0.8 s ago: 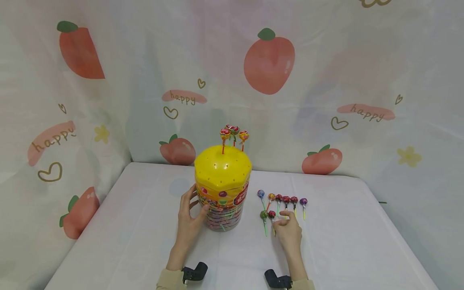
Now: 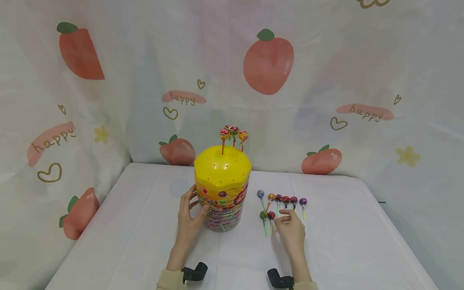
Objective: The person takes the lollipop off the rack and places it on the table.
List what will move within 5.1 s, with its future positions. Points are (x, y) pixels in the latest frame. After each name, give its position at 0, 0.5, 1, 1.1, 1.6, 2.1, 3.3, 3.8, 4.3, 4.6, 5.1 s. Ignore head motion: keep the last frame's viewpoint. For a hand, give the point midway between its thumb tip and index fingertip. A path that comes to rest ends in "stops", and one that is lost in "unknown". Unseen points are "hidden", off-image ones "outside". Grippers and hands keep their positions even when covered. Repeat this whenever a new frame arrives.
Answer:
orange lollipop: (244, 136) (244, 136) (244, 136) (244, 136) (244, 136) (244, 136) (244, 136) (248, 131) (255, 141) (262, 153) (269, 174)
right hand: (286, 214) (283, 204) (279, 182) (277, 177) (264, 152) (256, 142) (252, 139) (255, 135) (263, 146) (269, 157) (275, 178)

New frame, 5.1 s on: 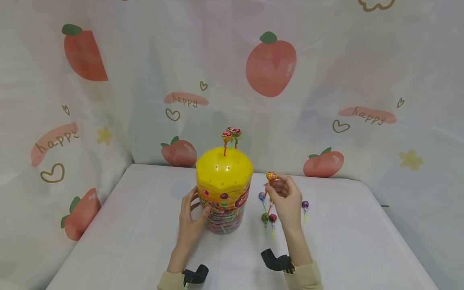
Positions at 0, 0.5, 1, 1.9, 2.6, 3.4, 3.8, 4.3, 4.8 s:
orange lollipop: (271, 176) (274, 191) (274, 201) (282, 215) (280, 220) stops
right hand: (277, 180) (280, 195) (282, 205) (292, 220) (292, 224) (293, 224) (295, 224) (294, 214) (283, 190)

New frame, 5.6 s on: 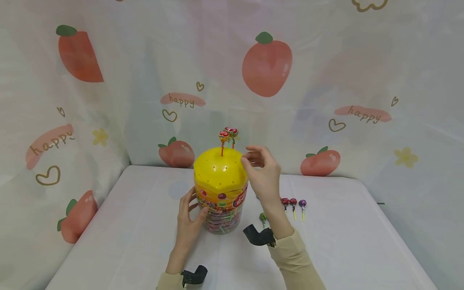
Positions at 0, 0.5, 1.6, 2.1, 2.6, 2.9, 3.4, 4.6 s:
yellow and red lollipop: (224, 136) (224, 136) (226, 132) (245, 146) (264, 169) (271, 182) (278, 198) (291, 216)
right hand: (252, 153) (236, 142) (235, 137) (255, 151) (272, 174) (279, 186) (287, 202) (301, 221)

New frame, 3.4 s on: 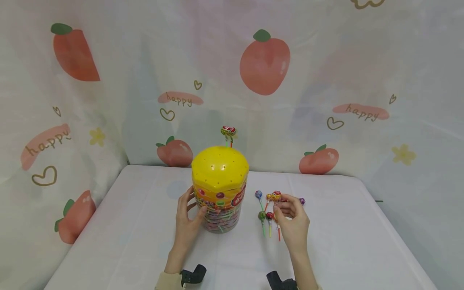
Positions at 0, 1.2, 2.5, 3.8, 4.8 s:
yellow and red lollipop: (276, 197) (290, 215) (286, 221) hidden hidden
right hand: (285, 201) (300, 220) (300, 225) (273, 173) (240, 136)

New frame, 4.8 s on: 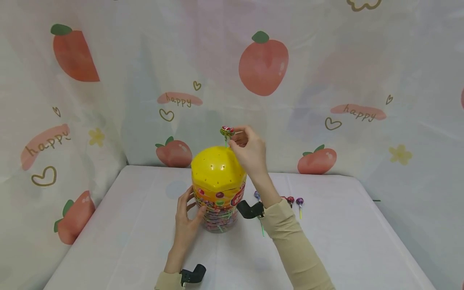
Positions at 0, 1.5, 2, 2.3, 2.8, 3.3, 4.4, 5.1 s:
green lollipop with green stick: (225, 131) (233, 126) (249, 142) (260, 158) (270, 180) (277, 196) (294, 215) (294, 220)
right hand: (239, 136) (242, 129) (258, 146) (269, 162) (279, 185) (286, 200) (305, 220) (306, 224)

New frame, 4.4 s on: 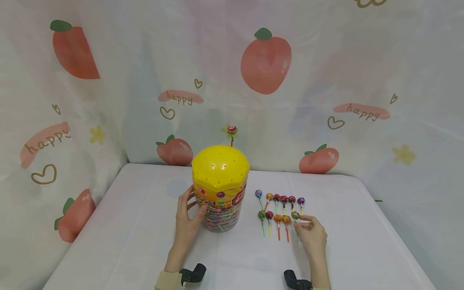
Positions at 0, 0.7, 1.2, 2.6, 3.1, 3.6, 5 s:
right hand: (306, 220) (307, 224) (310, 225) (299, 172) (270, 147) (254, 138) (241, 134)

